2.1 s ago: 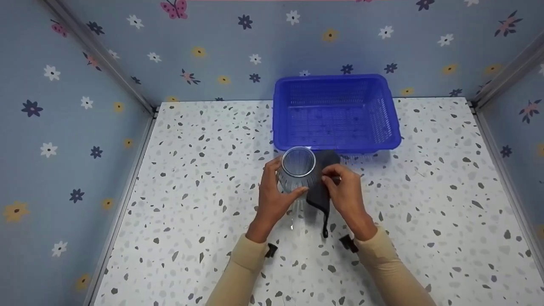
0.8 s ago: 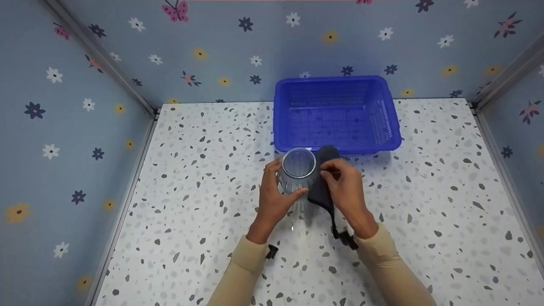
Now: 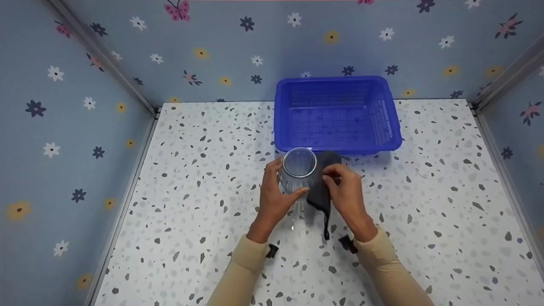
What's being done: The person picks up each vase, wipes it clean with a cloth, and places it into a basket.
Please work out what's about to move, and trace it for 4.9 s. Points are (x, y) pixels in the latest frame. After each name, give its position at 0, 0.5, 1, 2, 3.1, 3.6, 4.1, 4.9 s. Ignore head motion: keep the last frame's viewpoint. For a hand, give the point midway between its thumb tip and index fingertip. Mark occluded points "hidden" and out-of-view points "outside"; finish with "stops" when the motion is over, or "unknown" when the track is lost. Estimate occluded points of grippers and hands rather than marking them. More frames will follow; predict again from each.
right hand: (318, 170) (313, 180) (314, 178) (316, 166) (312, 181) (317, 170) stops

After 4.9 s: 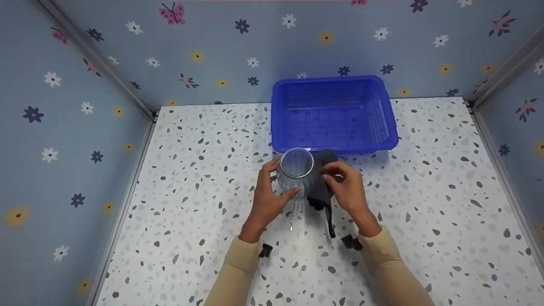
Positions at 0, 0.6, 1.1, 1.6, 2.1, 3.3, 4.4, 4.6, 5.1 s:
right hand: (317, 169) (311, 169) (311, 166) (315, 171) (312, 180) (313, 165) (312, 180) (312, 179) (315, 167)

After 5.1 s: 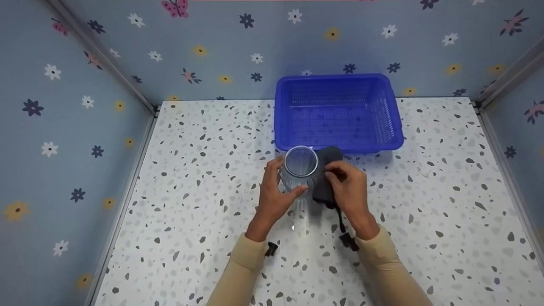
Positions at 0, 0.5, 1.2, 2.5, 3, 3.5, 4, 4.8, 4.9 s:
dark gray cloth: (326, 177) (325, 175) (324, 186) (325, 175) (324, 184) (324, 190) (324, 187) (324, 178) (323, 181)
right hand: (319, 166) (317, 163) (316, 177) (316, 163) (318, 174) (313, 183) (318, 175) (318, 167) (319, 170)

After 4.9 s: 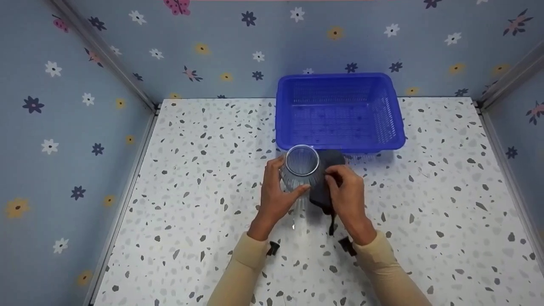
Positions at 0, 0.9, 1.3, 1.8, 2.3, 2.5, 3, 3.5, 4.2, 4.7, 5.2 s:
right hand: (320, 169) (316, 179) (319, 166) (318, 164) (318, 175) (315, 179) (319, 174) (319, 165) (317, 169) (314, 168) (317, 174)

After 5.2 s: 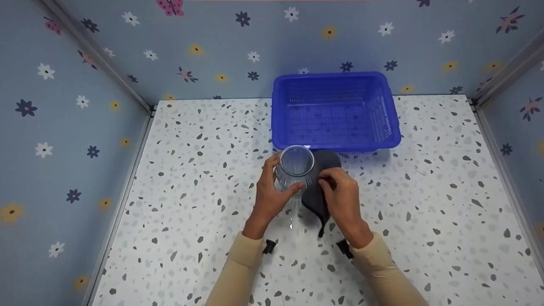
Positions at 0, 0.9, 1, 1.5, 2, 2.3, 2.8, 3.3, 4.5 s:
right hand: (313, 174) (312, 178) (313, 176) (309, 165) (313, 170) (311, 178) (308, 182) (313, 171) (308, 184)

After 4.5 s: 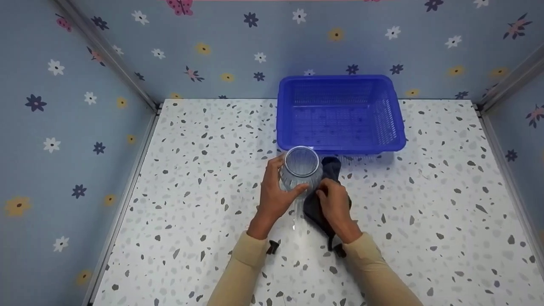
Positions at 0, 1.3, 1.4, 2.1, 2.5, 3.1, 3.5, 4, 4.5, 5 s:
dark gray cloth: (324, 196) (323, 179) (323, 179) (323, 191) (323, 194) (323, 184) (323, 180) (324, 180) (323, 188) (323, 194)
right hand: (312, 185) (314, 164) (314, 165) (316, 177) (312, 184) (318, 170) (314, 164) (316, 166) (318, 174) (314, 182)

